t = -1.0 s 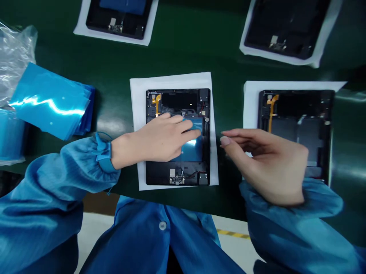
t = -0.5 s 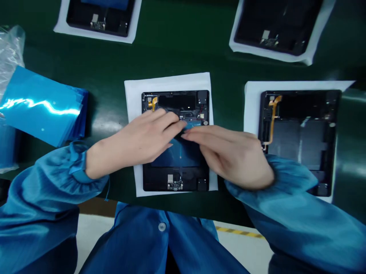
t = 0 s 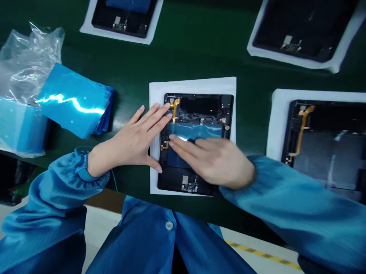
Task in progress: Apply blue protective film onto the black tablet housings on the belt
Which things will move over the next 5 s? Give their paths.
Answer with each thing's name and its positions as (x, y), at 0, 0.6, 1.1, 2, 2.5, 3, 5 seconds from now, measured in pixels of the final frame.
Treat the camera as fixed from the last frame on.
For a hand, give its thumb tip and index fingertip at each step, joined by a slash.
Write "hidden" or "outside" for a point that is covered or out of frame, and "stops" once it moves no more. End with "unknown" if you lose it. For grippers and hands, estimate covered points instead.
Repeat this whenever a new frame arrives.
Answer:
black tablet housing on white sheet: (194, 143) (194, 143) (194, 143) (194, 144) (228, 99) hidden outside
black tablet housing on white sheet: (300, 21) (300, 21) (300, 21) (300, 21) (300, 21) outside (197, 141)
blue protective film: (193, 142) (192, 148) (196, 150) (201, 145) (268, 106) hidden outside
left hand: (162, 169)/(173, 114) (160, 168)/(171, 115) (161, 167)/(172, 113) (186, 90)/(184, 86) outside (181, 16)/(176, 16) unknown
right hand: (188, 151)/(170, 142) (197, 149)/(178, 143) (211, 160)/(193, 152) (227, 171)/(215, 163) (266, 119)/(254, 140) unknown

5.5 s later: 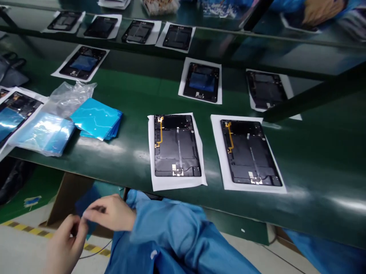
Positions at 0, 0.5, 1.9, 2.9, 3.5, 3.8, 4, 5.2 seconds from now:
blue protective film: (88, 209) (118, 188) (182, 145) (182, 145) stops
left hand: (89, 230)/(93, 225) (110, 202)/(117, 179) (160, 150)/(158, 152) stops
right hand: (73, 220)/(88, 212) (134, 201)/(123, 201) (195, 145)/(197, 146) (195, 146)/(197, 146) (193, 146)/(196, 147) (192, 144)/(195, 146) (192, 143)/(195, 146) (189, 141)/(194, 148)

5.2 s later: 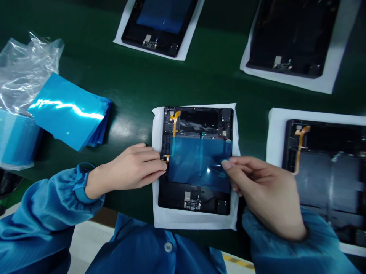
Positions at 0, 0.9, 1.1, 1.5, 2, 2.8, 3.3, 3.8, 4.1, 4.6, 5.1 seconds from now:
black tablet housing on white sheet: (196, 160) (196, 160) (196, 160) (196, 160) (196, 160) (196, 160) (206, 178) hidden outside hidden hidden
black tablet housing on white sheet: (295, 32) (295, 32) (295, 32) (295, 32) (295, 32) (295, 32) (295, 32) (295, 32) outside outside (176, 158)
blue protective film: (199, 163) (203, 165) (203, 165) (191, 161) (194, 173) (246, 225) hidden hidden hidden hidden hidden
left hand: (164, 169)/(162, 171) (197, 157)/(211, 159) (203, 156)/(222, 158) (164, 176)/(175, 128) (165, 175)/(172, 124) (165, 168)/(170, 122) (190, 104)/(181, 107) outside/(169, 1) (158, 27)/(150, 26) outside/(141, 2) (123, 154)/(117, 157)
right hand: (219, 161)/(222, 165) (235, 167)/(238, 157) (241, 169)/(240, 161) (178, 174)/(171, 154) (184, 170)/(182, 151) (214, 160)/(208, 143) (224, 168)/(232, 147) (313, 56)/(294, 89) (336, 15)/(333, 32) (269, 60)/(264, 63) (210, 173)/(201, 165)

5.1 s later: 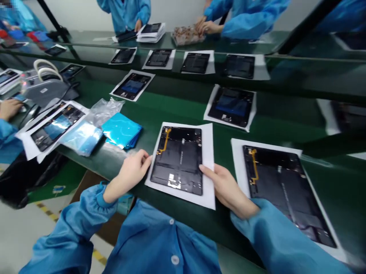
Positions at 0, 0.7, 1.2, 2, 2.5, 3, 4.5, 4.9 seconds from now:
black tablet housing on white sheet: (178, 158) (188, 161) stops
blue protective film: hidden (111, 144) (95, 207) (101, 200) (88, 202) (132, 200) (192, 159) (192, 160)
left hand: (146, 153)/(143, 154) (116, 143)/(114, 148) (100, 208)/(97, 213) (93, 202)/(83, 211) (109, 216)/(99, 223) (111, 199)/(127, 204) (168, 171)/(168, 164) (168, 171)/(167, 164)
right hand: (197, 164)/(195, 167) (140, 174)/(144, 156) (94, 218)/(94, 214) (96, 201)/(96, 198) (88, 217)/(91, 216) (147, 203)/(143, 199) (201, 160)/(209, 167) (202, 161)/(208, 167)

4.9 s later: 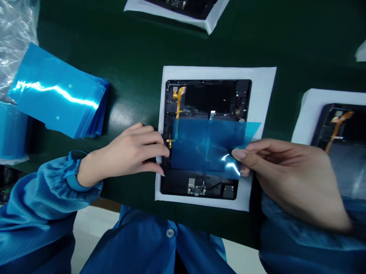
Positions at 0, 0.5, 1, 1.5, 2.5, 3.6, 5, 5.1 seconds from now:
blue protective film: (210, 147) (207, 146) (206, 146) (206, 146) (204, 143) (203, 143) (194, 140) (195, 139)
left hand: (166, 173)/(164, 156) (165, 172)/(164, 156) (165, 171)/(164, 156) (165, 170)/(164, 155) (165, 168)/(165, 154) (164, 169)/(165, 153) (161, 165)/(156, 154) (170, 156)/(162, 147)
right hand: (229, 150)/(236, 153) (228, 150)/(233, 153) (226, 150)/(230, 149) (229, 149)/(233, 149) (225, 148)/(229, 144) (236, 153)/(229, 138) (242, 158)/(214, 152) (246, 146)/(217, 139)

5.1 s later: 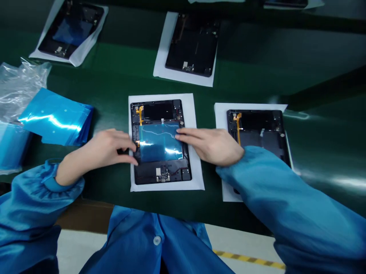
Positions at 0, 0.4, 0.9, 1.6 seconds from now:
black tablet housing on white sheet: (161, 142) (157, 140) (157, 129) (230, 54)
black tablet housing on white sheet: (193, 43) (193, 43) (193, 43) (165, 40)
blue protective film: (161, 142) (157, 141) (159, 132) (232, 53)
left hand: (140, 153)/(135, 148) (154, 100)/(153, 96) (154, 71)/(152, 78) (140, 54)/(132, 51)
right hand: (191, 142)/(175, 140) (189, 139)/(184, 130) (190, 136)/(183, 141) (259, 51)/(261, 58)

